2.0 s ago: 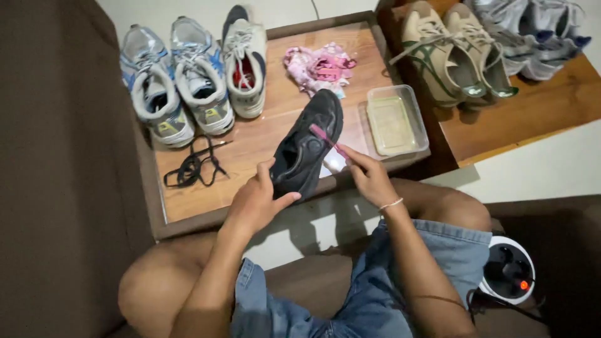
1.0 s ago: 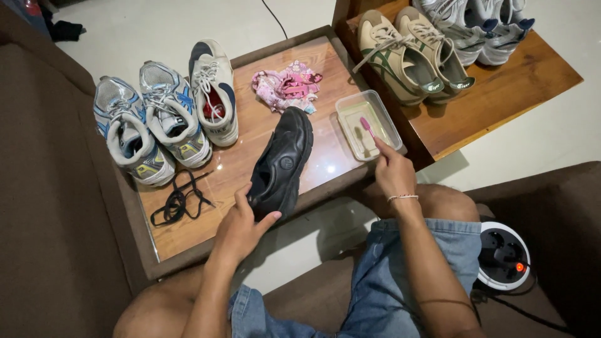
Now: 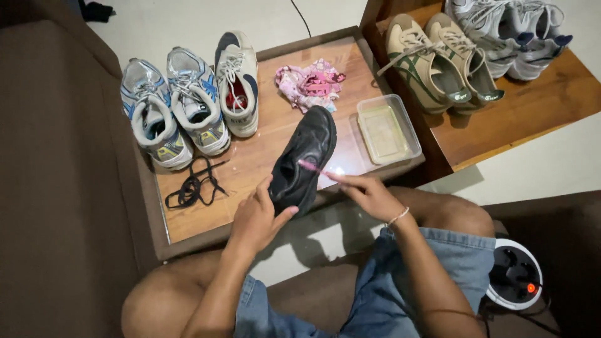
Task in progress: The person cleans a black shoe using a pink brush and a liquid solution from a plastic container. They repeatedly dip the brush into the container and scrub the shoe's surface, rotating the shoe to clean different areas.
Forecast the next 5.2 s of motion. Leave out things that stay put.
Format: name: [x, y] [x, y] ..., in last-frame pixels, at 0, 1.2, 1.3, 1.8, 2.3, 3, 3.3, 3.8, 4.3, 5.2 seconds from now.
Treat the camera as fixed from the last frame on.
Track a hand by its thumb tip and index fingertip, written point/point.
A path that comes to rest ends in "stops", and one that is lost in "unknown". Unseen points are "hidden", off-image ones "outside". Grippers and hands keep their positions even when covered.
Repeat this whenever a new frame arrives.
black shoe: [303, 161] [294, 173] [291, 172] [290, 174] [290, 172] [287, 171] [282, 165] stops
pink toothbrush: [328, 175] [332, 169] [340, 166] [333, 166] [329, 163] [335, 174] [328, 175] [334, 168] [338, 164] [325, 176]
left hand: [295, 207]/[269, 176] [258, 188]/[262, 173] [259, 188]/[263, 173] [260, 188]/[263, 172] [260, 187]/[263, 170] [275, 178]/[260, 191] [258, 166]/[250, 175] [257, 169]/[252, 181] [261, 172]/[253, 183] [256, 169]/[250, 184]
right hand: [341, 189]/[328, 177] [352, 185]/[339, 166] [348, 187]/[338, 170] [345, 185]/[333, 167] [344, 182]/[328, 162] [353, 186]/[336, 173] [343, 187]/[329, 173] [348, 182]/[332, 164] [351, 178]/[338, 163] [339, 188]/[324, 175]

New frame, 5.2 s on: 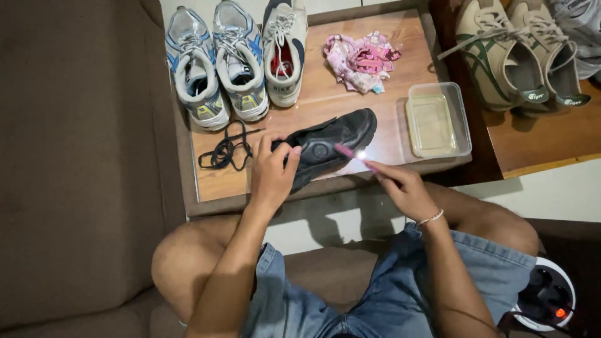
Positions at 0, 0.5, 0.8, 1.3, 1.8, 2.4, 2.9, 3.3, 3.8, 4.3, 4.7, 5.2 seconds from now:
pink toothbrush: [365, 163] [365, 166] [448, 143] [440, 132] [371, 163] [384, 153] [372, 163] [384, 152] [387, 149] [383, 152] [381, 157] [385, 148]
right hand: [377, 178]/[365, 162] [379, 181]/[366, 164] [449, 164]/[450, 140] [443, 162]/[443, 132] [385, 180]/[372, 165] [397, 173]/[385, 155] [383, 178]/[372, 162] [394, 169]/[385, 151] [395, 166]/[387, 146] [392, 167]/[384, 153] [389, 171]/[381, 158] [395, 164]/[388, 146]

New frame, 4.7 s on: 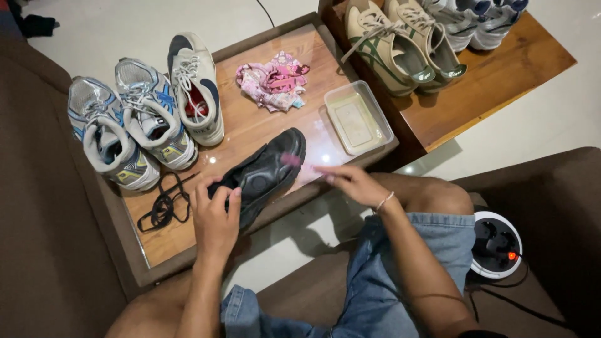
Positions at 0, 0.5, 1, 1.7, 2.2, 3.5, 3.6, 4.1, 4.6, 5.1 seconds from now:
pink toothbrush: [315, 168] [316, 158] [313, 160] [310, 178] [310, 171] [361, 132] [348, 136] [311, 159] [311, 156] [304, 163]
left hand: [237, 187]/[230, 200] [236, 188]/[231, 201] [237, 190]/[230, 200] [243, 195]/[234, 201] [252, 200]/[237, 206] [228, 202]/[232, 180] [229, 201]/[233, 178] [226, 206]/[233, 177] stops
right hand: [325, 178]/[314, 169] [329, 171]/[317, 157] [328, 173]/[314, 159] [321, 187]/[308, 176] [327, 182]/[307, 167] [367, 154]/[361, 131] [359, 160]/[350, 137] [328, 179]/[310, 157] [329, 177]/[309, 153] [324, 179]/[304, 161]

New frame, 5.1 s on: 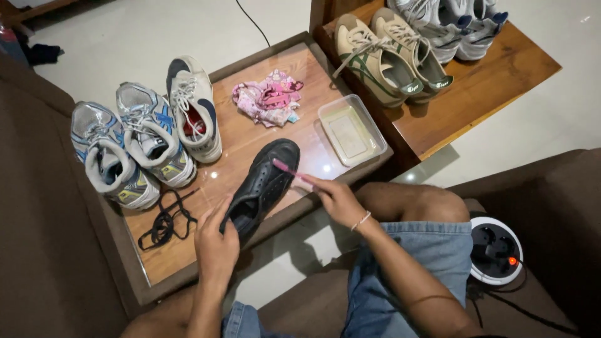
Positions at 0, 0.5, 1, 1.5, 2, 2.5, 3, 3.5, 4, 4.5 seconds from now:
pink toothbrush: [300, 177] [302, 176] [301, 175] [302, 176] [301, 179] [302, 177] [305, 173] [304, 175] [366, 143] [366, 141]
left hand: [225, 224]/[230, 195] [225, 224]/[230, 195] [225, 224]/[229, 195] [226, 224]/[230, 195] [226, 226]/[230, 195] [226, 225]/[230, 195] [225, 224]/[230, 193] [225, 224]/[230, 194] [228, 223]/[232, 196] [241, 233]/[241, 208]
right hand: [320, 192]/[300, 175] [320, 189]/[301, 174] [319, 189]/[301, 173] [322, 187]/[302, 173] [317, 190]/[301, 177] [318, 188]/[303, 176] [325, 185]/[306, 171] [323, 187]/[304, 173] [372, 158]/[367, 143] [370, 159]/[367, 136]

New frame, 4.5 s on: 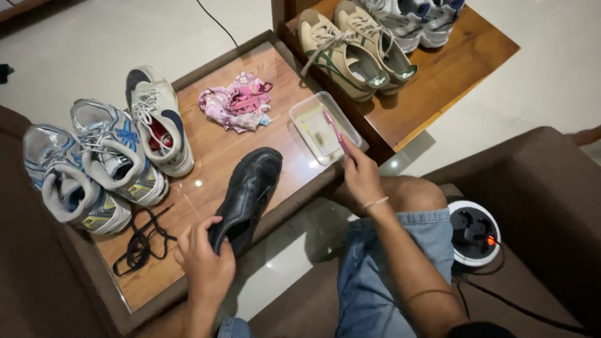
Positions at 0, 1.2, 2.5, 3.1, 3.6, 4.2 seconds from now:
pink toothbrush: [341, 139] [286, 184] [284, 181] [300, 162] [291, 173] [283, 180]
left hand: [223, 247]/[220, 222] [232, 248]/[230, 217] [234, 235]/[227, 211] [233, 234]/[226, 214] [230, 238]/[225, 213] [228, 237]/[223, 213]
right hand: [347, 157]/[342, 135] [310, 193]/[286, 184] [308, 193]/[287, 178] [317, 176]/[300, 160] [312, 185]/[292, 172] [303, 189]/[285, 178]

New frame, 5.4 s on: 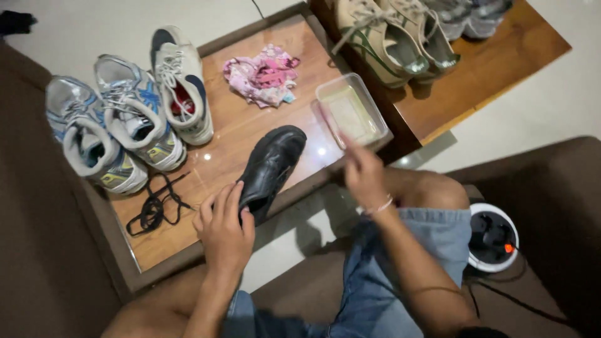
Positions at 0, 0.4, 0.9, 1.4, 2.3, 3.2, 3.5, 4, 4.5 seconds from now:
pink toothbrush: [339, 134] [286, 186] [289, 169] [291, 172] [300, 164] [307, 156] [299, 163] [307, 156] [311, 150]
right hand: [346, 156]/[338, 139] [305, 197]/[285, 186] [308, 184]/[290, 170] [310, 186]/[290, 175] [314, 177]/[299, 165] [319, 172]/[306, 157] [312, 180]/[299, 164] [318, 171]/[306, 155] [328, 166]/[312, 150]

